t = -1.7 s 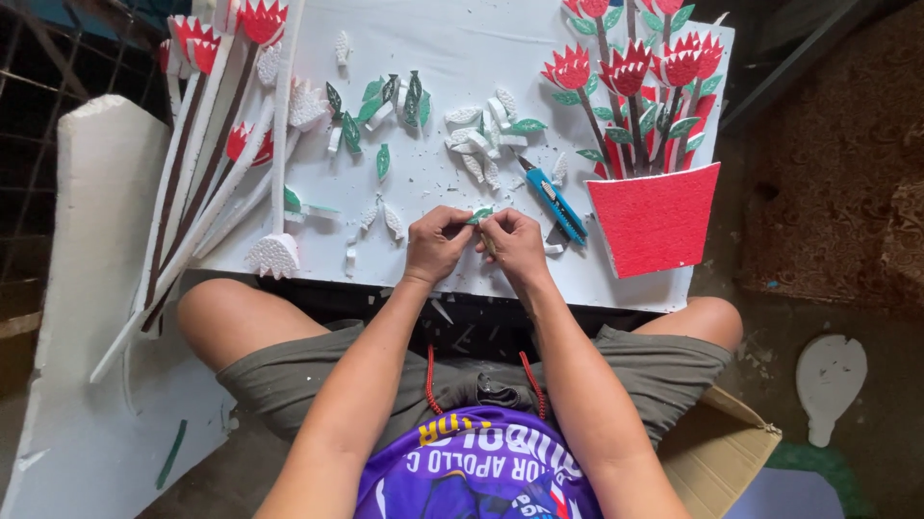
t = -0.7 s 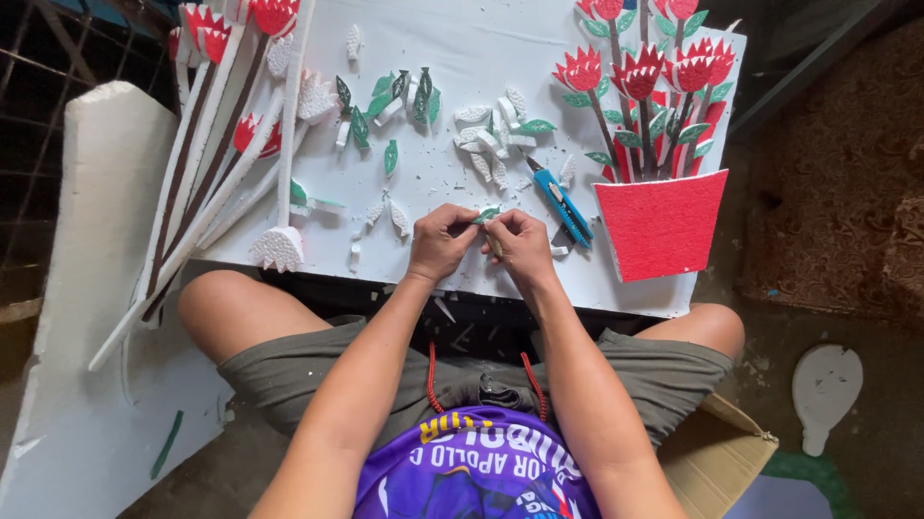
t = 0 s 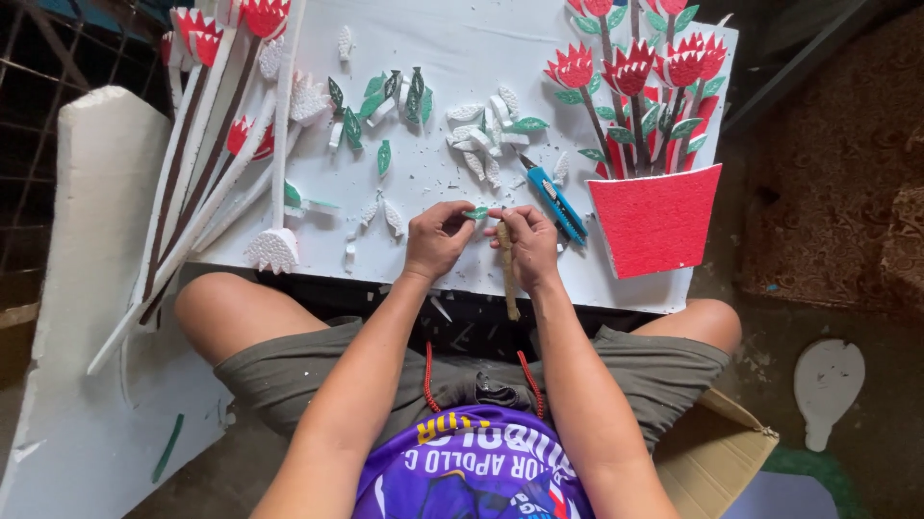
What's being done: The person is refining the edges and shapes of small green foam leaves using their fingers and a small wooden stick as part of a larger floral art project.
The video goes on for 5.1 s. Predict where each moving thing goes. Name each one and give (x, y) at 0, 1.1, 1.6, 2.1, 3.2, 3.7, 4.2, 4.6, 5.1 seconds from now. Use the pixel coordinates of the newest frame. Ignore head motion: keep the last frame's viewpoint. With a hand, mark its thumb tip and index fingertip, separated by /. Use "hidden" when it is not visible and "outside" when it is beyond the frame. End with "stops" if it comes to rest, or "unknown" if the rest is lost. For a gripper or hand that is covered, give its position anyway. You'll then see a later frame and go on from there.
right hand: (504, 210)/(503, 216) (488, 221)/(490, 227) stops

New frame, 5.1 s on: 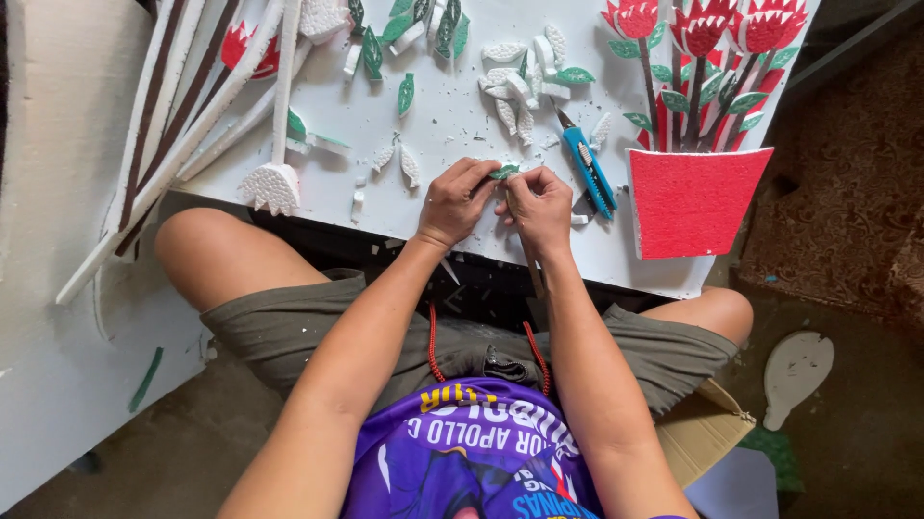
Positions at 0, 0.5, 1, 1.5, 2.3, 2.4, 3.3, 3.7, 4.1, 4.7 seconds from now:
right hand: (511, 178)/(509, 184) (510, 179)/(509, 186) (511, 178)/(509, 186) (538, 173)/(535, 176) (522, 180)/(520, 186) (521, 180)/(520, 187) (513, 179)/(511, 187) stops

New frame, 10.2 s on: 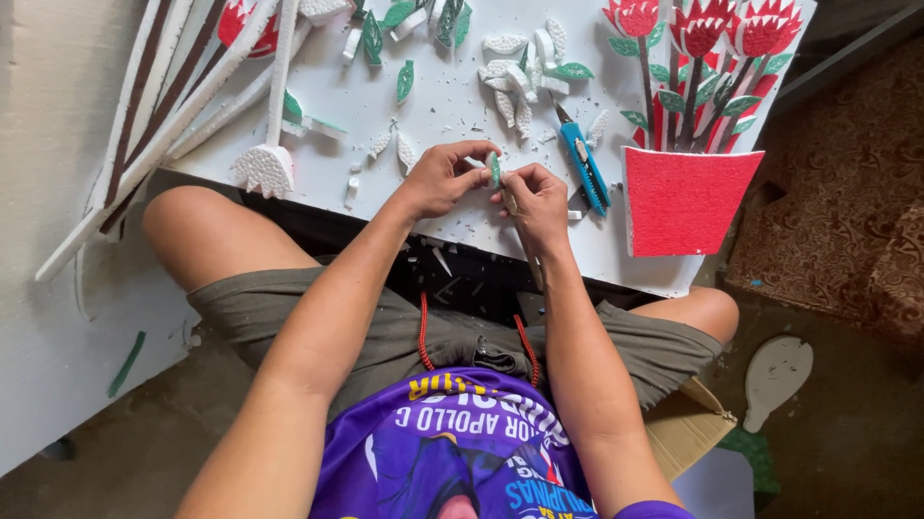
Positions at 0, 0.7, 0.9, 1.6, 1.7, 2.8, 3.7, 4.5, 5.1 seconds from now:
small green carved foam leaf: (495, 170) (494, 171) (493, 168) (494, 174) (493, 174) (490, 177) (510, 115) stops
green foam leaf with white back: (406, 150) (406, 150) (406, 150) (406, 150) (406, 150) (406, 150) (406, 150) (432, 129) (481, 139)
left hand: (489, 172)/(500, 151) (488, 172)/(499, 152) (487, 171)/(499, 150) (493, 174)/(497, 150) (494, 178)/(498, 152) (490, 182)/(495, 153) (503, 125)/(527, 83) (436, 148)/(435, 113) (471, 140)/(481, 111)
right hand: (503, 175)/(502, 182) (499, 181)/(497, 184) (508, 174)/(505, 177) (507, 178)/(506, 184) (508, 179)/(507, 184) (514, 174)/(511, 180) (522, 171)/(521, 177) (516, 174)/(513, 180) (515, 172)/(514, 177)

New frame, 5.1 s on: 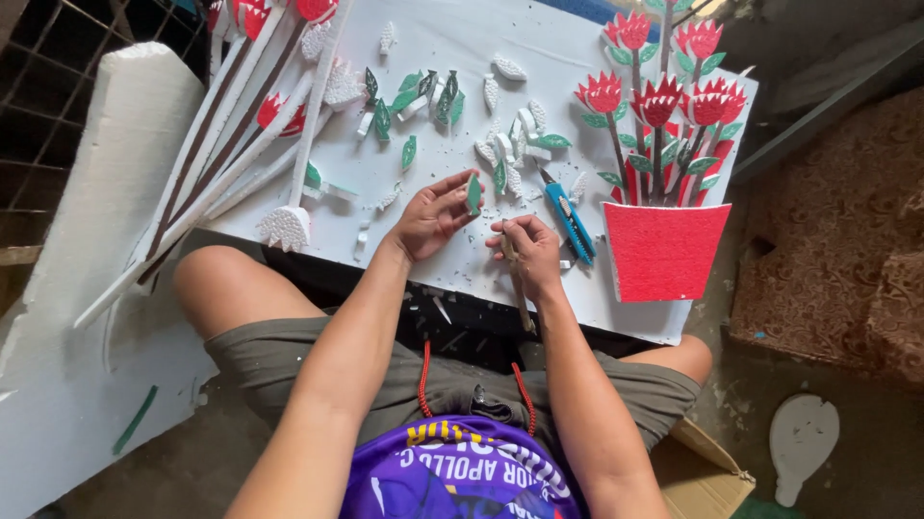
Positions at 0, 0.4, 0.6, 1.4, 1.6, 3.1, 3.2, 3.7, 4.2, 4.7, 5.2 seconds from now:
small wooden stick: (517, 280) (506, 267) stops
left hand: (464, 196)/(474, 172) (476, 209)/(490, 194) (476, 220)/(483, 194) (474, 224)/(478, 201) (473, 223)/(477, 203) (476, 220)/(468, 215) (476, 222)/(468, 216) (478, 218)/(474, 210) (476, 218)/(467, 219) stops
right hand: (505, 223)/(504, 227) (503, 207)/(499, 210) (500, 209)/(497, 213) (491, 204)/(491, 210) stops

